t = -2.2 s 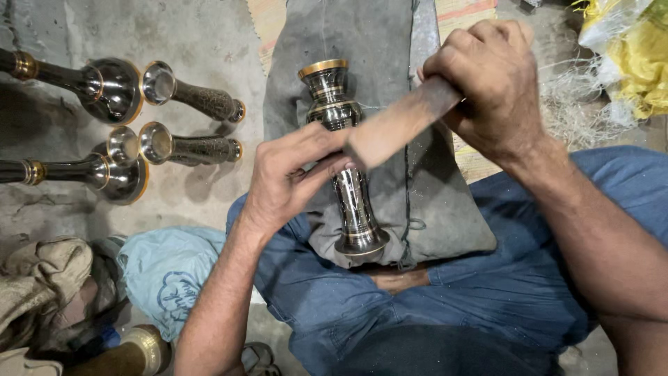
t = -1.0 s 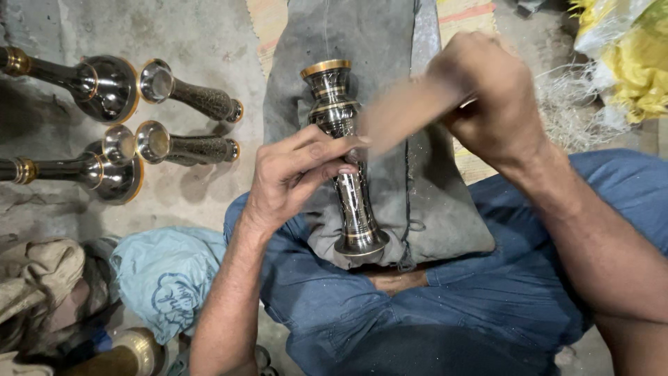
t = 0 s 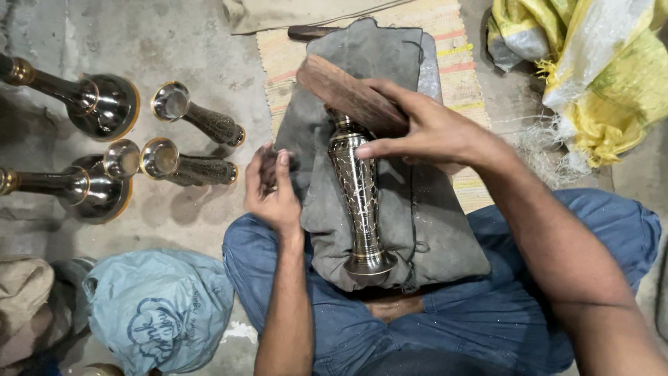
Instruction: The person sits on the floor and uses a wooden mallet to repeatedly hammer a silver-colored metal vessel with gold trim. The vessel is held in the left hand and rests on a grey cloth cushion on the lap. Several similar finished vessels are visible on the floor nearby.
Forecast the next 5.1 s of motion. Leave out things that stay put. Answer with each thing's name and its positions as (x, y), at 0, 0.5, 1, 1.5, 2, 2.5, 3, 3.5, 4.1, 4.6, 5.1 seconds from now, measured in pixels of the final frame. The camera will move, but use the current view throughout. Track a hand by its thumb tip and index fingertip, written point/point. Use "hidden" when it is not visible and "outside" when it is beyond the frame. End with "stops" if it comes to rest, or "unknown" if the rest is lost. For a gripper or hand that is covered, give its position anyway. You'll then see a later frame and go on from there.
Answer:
wooden mallet stick: (371, 109) (371, 111) (390, 85) (397, 90) (372, 96) (370, 75) (371, 87) (387, 109) (391, 67) (403, 70) (377, 86)
small metal chisel: (269, 169) (343, 151) (342, 155) (342, 154) (338, 150) (342, 151) (343, 146) (345, 146) (347, 145) (348, 147) (347, 151)
left hand: (281, 150)/(263, 137) (355, 165)/(339, 141) (351, 168)/(335, 148) (350, 167)/(332, 146) (348, 167)/(330, 141) (349, 167)/(334, 143) (352, 166)/(333, 138) (354, 165)/(341, 145) stops
right hand: (365, 157)/(360, 85) (364, 146)/(360, 95) (407, 65)/(405, 49) (408, 86)/(423, 68) (402, 103)/(414, 74) (383, 113)/(394, 73) (392, 109)/(400, 82) (399, 107)/(408, 86) (407, 96)/(413, 66) (399, 100)/(413, 82) (402, 119)/(411, 91)

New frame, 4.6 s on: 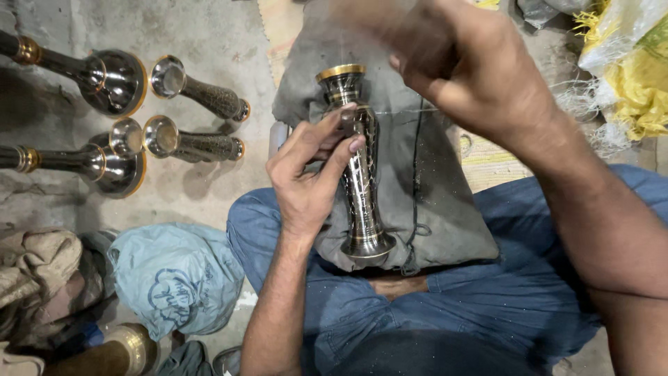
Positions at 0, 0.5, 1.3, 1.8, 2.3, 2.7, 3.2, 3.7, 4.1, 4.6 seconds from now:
wooden mallet stick: (407, 33) (376, 54) (384, 74) (383, 50) (382, 49) (384, 78) (380, 57) (357, 86) (370, 64) (416, 67)
small metal chisel: (348, 122) (347, 127) (345, 131) (341, 133) (337, 132) (334, 136) (332, 136) (264, 132) (351, 123) (348, 125)
left hand: (355, 146)/(339, 114) (356, 146)/(340, 116) (350, 153)/(340, 126) (349, 151)/(340, 123) (345, 151)/(335, 127) (340, 152)/(335, 130) (343, 152)/(335, 125) (272, 136)/(257, 117) (356, 146)/(345, 114) (350, 146)/(338, 115)
right hand: (403, 69)/(419, 47) (405, 91)/(414, 58) (393, 86)/(403, 46) (399, 94)/(415, 57) (401, 93)/(414, 62) (402, 88)/(414, 58) (408, 96)/(409, 54) (345, 129)/(360, 47) (366, 109)/(378, 67) (433, 74)/(437, 42)

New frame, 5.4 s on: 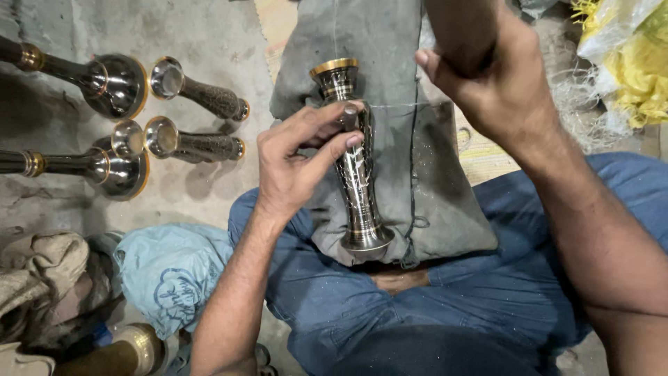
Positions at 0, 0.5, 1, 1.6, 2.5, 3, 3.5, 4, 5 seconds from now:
wooden mallet stick: (461, 26) (480, 22) (470, 43) (477, 21) (413, 83) (382, 16) (413, 48) (406, 67) (405, 66)
left hand: (351, 138)/(344, 105) (353, 139)/(349, 104) (349, 139)/(345, 104) (348, 145)/(343, 113) (356, 143)/(343, 122) (345, 140)/(332, 107) (350, 137)/(339, 117) stops
right hand: (424, 59)/(448, 21) (435, 62)/(444, 57) (454, 41)/(459, 53) (446, 42)/(464, 17) (431, 102)/(437, 64) (398, 27)/outside (423, 44)/(426, 22) (423, 67)/(426, 45) (422, 56)/(428, 41)

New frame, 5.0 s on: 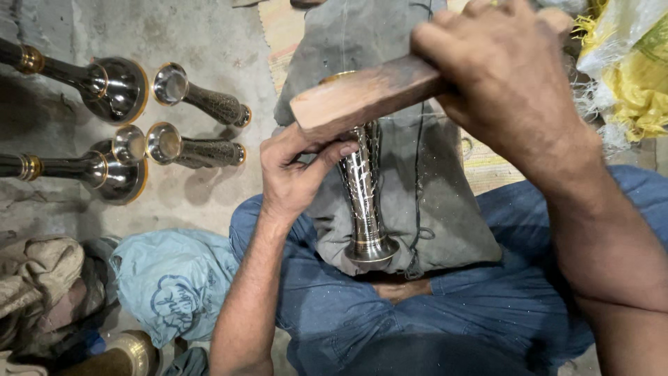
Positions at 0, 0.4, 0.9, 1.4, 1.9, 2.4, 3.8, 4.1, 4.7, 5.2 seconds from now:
wooden mallet stick: (412, 78) (455, 29) (416, 66) (463, 29) (359, 82) (413, 44) (408, 72) (347, 77) (387, 56) (409, 24)
small metal chisel: hidden (344, 127) (342, 127) (340, 126) (297, 127) (346, 113) (347, 124) (333, 121) (347, 121) (344, 109)
left hand: (349, 146)/(345, 123) (350, 146)/(345, 116) (350, 146)/(345, 122) (343, 145)/(339, 116) (312, 131)/(296, 109) (355, 134)/(340, 101) (355, 137)/(349, 113) (344, 139)/(336, 107) (352, 136)/(341, 105) (350, 132)/(336, 99)
right hand: (429, 69)/(435, 54) (417, 59)/(456, 48) (438, 55)/(453, 45) (418, 60)/(450, 49) (362, 144)/(359, 76) (437, 56)/(442, 19) (418, 77)/(421, 43) (343, 111)/(363, 72) (416, 76)/(416, 31) (426, 37)/(434, 9)

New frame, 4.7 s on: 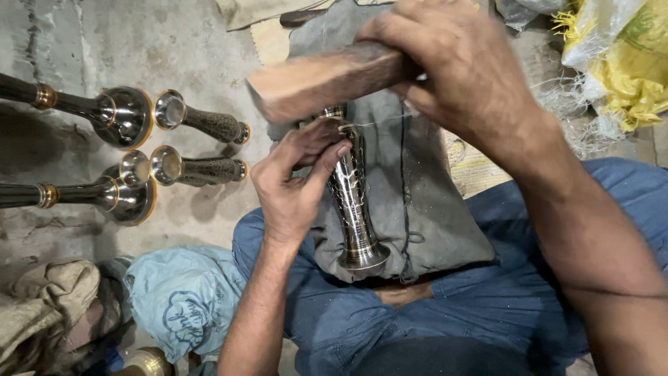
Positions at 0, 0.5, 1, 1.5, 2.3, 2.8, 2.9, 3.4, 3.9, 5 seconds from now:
wooden mallet stick: (365, 69) (383, 38) (368, 64) (381, 41) (379, 80) (356, 84) (345, 73) (337, 70) (449, 22) (393, 39)
small metal chisel: (334, 133) (330, 121) (330, 120) (330, 122) (323, 127) (319, 131) (312, 131) (330, 130) (335, 125) (334, 126)
left hand: (340, 147)/(327, 118) (338, 143)/(321, 113) (337, 143)/(321, 113) (336, 146)/(325, 113) (335, 144)/(323, 122) (328, 150)/(319, 125) (325, 147)/(314, 119) (335, 146)/(326, 118) stops
right hand: (396, 85)/(389, 44) (401, 49)/(403, 23) (391, 58)/(401, 34) (377, 77)/(391, 42) (395, 80)/(394, 50) (374, 103)/(368, 53) (336, 110)/(348, 76) (340, 99)/(350, 48) (392, 41)/(424, 36) (397, 70)/(401, 50)

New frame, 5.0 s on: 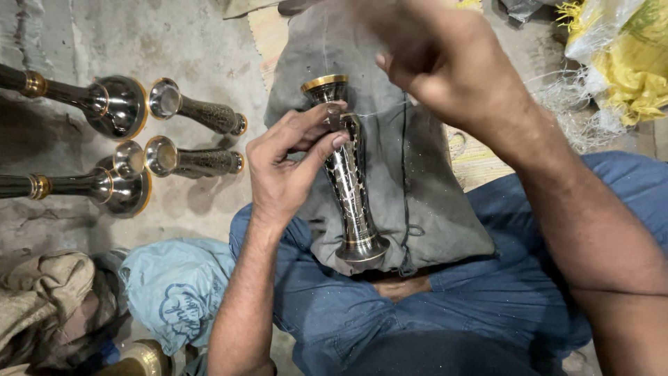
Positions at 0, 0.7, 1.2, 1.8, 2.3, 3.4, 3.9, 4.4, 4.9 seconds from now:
wooden mallet stick: (397, 26) (370, 44) (384, 77) (370, 51) (397, 48) (381, 75) (361, 91) (349, 85) (392, 39)
small metal chisel: (334, 117) (330, 118) (327, 120) (324, 122) (327, 128) hidden hidden (309, 120) (335, 117)
left hand: (338, 140)/(330, 107) (337, 140)/(330, 109) (337, 139)/(329, 117) (332, 144)/(322, 112) (331, 145)/(322, 120) (334, 142)/(325, 120) (326, 142)/(316, 128) (326, 127)/(309, 99) (345, 133)/(327, 108)
right hand: (399, 59)/(404, 38) (393, 81)/(392, 59) (405, 82)/(401, 52) (380, 76)/(393, 30) (433, 29)/(425, 26) (404, 68)/(396, 42) (390, 96)/(382, 64) (353, 124)/(347, 69) (414, 43)/(413, 19)

